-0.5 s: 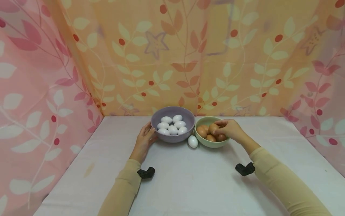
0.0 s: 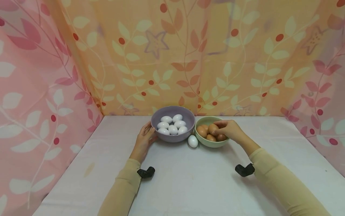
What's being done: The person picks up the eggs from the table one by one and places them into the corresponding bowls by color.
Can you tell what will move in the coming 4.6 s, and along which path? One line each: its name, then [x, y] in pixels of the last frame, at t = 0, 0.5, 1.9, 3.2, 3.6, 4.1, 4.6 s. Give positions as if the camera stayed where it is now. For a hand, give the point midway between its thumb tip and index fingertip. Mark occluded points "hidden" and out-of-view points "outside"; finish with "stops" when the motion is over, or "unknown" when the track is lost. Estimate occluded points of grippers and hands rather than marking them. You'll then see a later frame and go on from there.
white egg: [193, 142] [193, 142] [191, 141] [186, 146] [186, 148] [185, 139] [180, 125]
right hand: [213, 127] [207, 134] [191, 146] [185, 146] [186, 148] [186, 137] [179, 122]

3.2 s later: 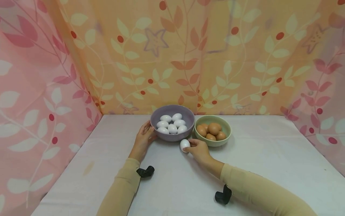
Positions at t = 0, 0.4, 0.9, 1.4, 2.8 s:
white egg: [185, 145] [186, 147] [185, 138] [179, 124] [172, 120]
right hand: [185, 145] [185, 147] [186, 137] [179, 122] [171, 120]

